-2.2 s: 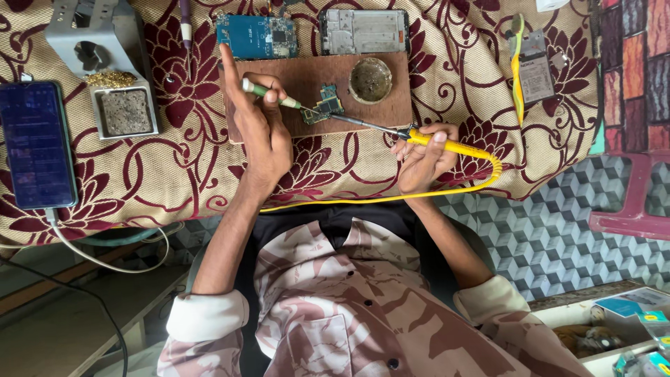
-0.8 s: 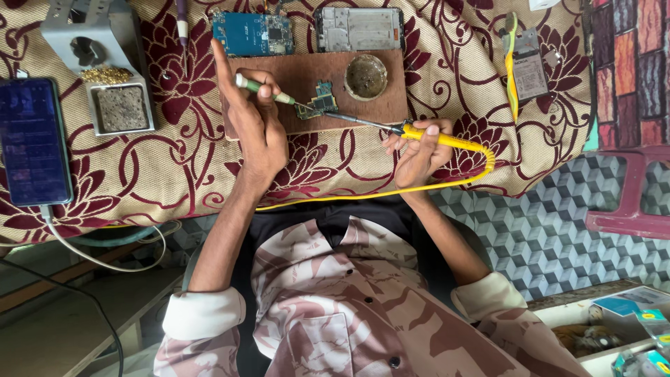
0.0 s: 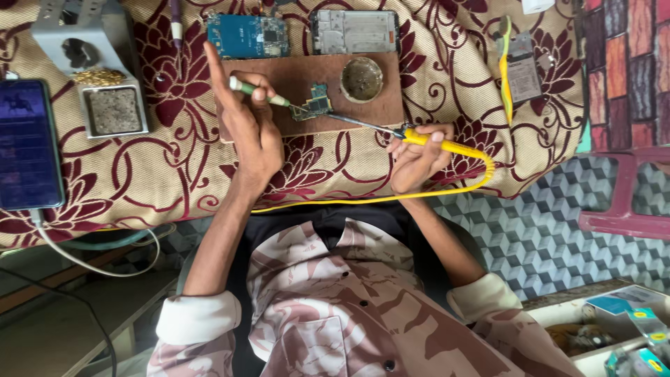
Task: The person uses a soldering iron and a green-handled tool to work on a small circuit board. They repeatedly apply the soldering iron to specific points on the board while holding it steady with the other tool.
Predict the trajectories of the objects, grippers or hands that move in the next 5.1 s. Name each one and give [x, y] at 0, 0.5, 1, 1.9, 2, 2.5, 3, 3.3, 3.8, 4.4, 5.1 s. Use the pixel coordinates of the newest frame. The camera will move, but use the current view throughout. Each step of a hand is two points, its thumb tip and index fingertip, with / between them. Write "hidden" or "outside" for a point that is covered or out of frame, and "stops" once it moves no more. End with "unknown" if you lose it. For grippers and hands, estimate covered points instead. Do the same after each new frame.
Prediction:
yellow soldering iron: [412, 136] [414, 135] [414, 135] [423, 134] [439, 126] [427, 136] [435, 154] [448, 139] [435, 118] [430, 131] [437, 141]
left hand: [253, 90]/[209, 56] [254, 91]/[210, 53] [256, 92]/[212, 56] [253, 86]/[204, 55] [251, 86]/[199, 52] [252, 87]/[206, 57] [252, 87]/[207, 57] [249, 80]/[206, 51] [250, 75]/[209, 46] [254, 79]/[215, 50] [255, 80]/[217, 51]
right hand: [443, 133]/[425, 131] [441, 132]/[425, 130] [442, 132]/[426, 130] [450, 141]/[432, 129] [460, 144]/[449, 123] [418, 149]/[442, 135] [417, 151]/[424, 145] [450, 146]/[464, 139] [442, 112]/[445, 118] [433, 141]/[437, 125] [437, 155]/[446, 135]

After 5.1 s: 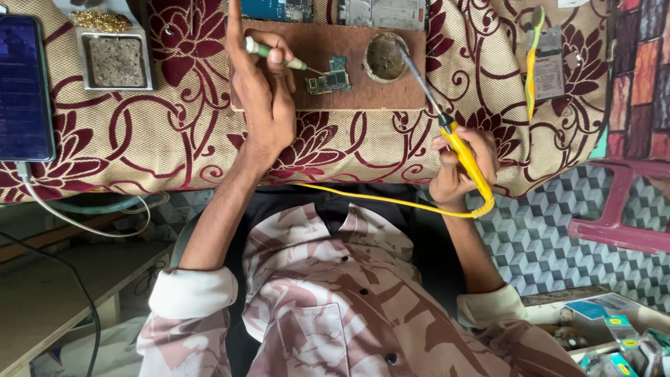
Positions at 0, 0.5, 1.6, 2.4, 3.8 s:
yellow soldering iron: [451, 133] [447, 114] [440, 115] [433, 110] [418, 126]
green-handled screwdriver: [284, 59] [281, 58] [286, 54] [284, 57] [271, 69]
left hand: [269, 47]/[231, 9] [269, 46]/[230, 9] [276, 43]/[236, 8] [272, 49]/[232, 7] [254, 58]/[213, 13]
right hand: [449, 147]/[461, 127] [452, 129]/[460, 108] [443, 121]/[451, 105] [458, 111]/[449, 101] [434, 129]/[430, 121]

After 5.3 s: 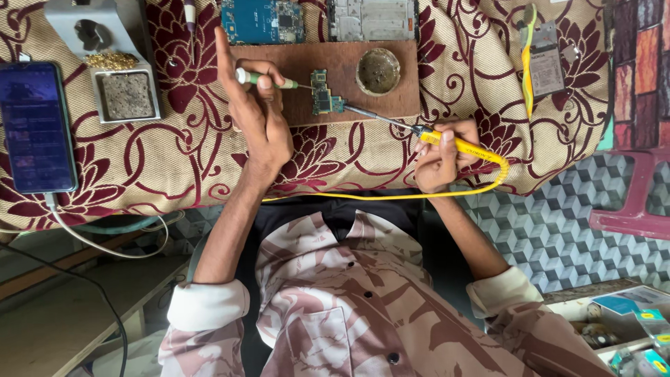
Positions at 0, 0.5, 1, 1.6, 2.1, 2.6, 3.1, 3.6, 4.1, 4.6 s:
yellow soldering iron: [430, 137] [429, 136] [429, 141] [423, 115] [421, 95] [416, 121] [460, 131] [465, 103] [440, 87] [450, 68]
green-handled screwdriver: [272, 82] [274, 82] [274, 81] [277, 79] [280, 82] [284, 95] [286, 95] [279, 77] [279, 63] [281, 60]
left hand: [260, 76]/[216, 36] [261, 76]/[218, 41] [258, 76]/[217, 42] [264, 71]/[219, 34] [269, 74]/[223, 36] [275, 92]/[231, 53] [278, 91]/[234, 52] [268, 67]/[219, 38] [267, 51]/[223, 15] [269, 40]/outside
right hand: [451, 132]/[441, 131] [450, 130]/[441, 131] [444, 135]/[443, 138] [436, 97]/[444, 118] [421, 70]/[440, 96] [418, 101]/[438, 131] [486, 117]/[489, 130] [489, 96]/[480, 104] [448, 73]/[448, 82] [449, 51]/[452, 67]

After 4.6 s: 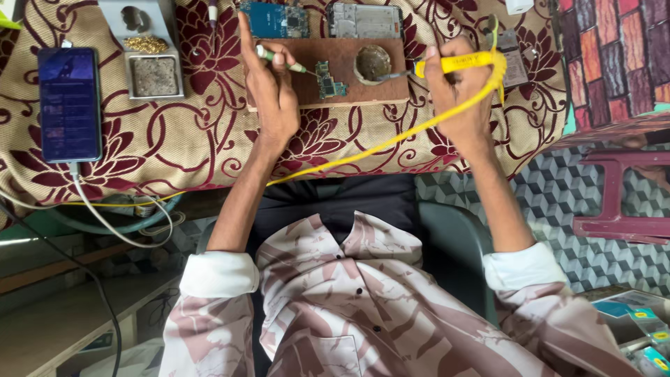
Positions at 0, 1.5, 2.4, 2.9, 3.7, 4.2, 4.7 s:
yellow soldering iron: [431, 67] [443, 58] [433, 96] [423, 115] [422, 127] [426, 119] [423, 116]
green-handled screwdriver: [286, 62] [289, 64] [274, 76] [280, 84] stops
left hand: [276, 44]/[235, 8] [279, 51]/[249, 21] [259, 65]/[222, 36] [267, 81]/[230, 47] [268, 80]/[230, 49] stops
right hand: [429, 52]/[434, 67] [444, 41]/[445, 49] [455, 88]/[441, 88] [442, 107]/[429, 104] [442, 127]/[433, 119] [448, 115]/[438, 111] [445, 109]/[434, 106]

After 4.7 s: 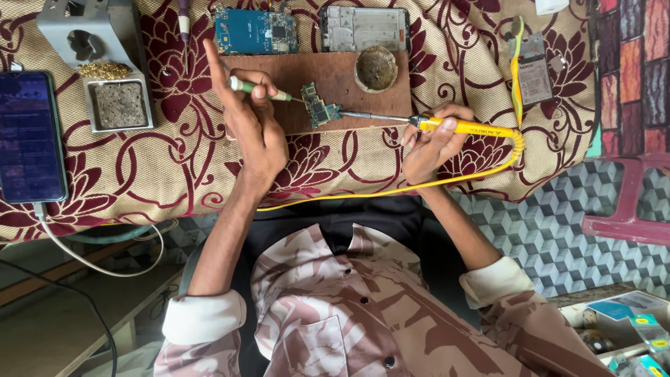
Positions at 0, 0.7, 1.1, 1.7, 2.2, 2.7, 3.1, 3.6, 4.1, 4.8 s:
left hand: [255, 83]/[208, 55] [255, 84]/[210, 56] [257, 81]/[209, 53] [257, 80]/[210, 52] [258, 81]/[211, 49] [257, 78]/[210, 44] [257, 78]/[210, 44] [255, 82]/[212, 47] [254, 84]/[210, 45] [257, 77]/[211, 40]

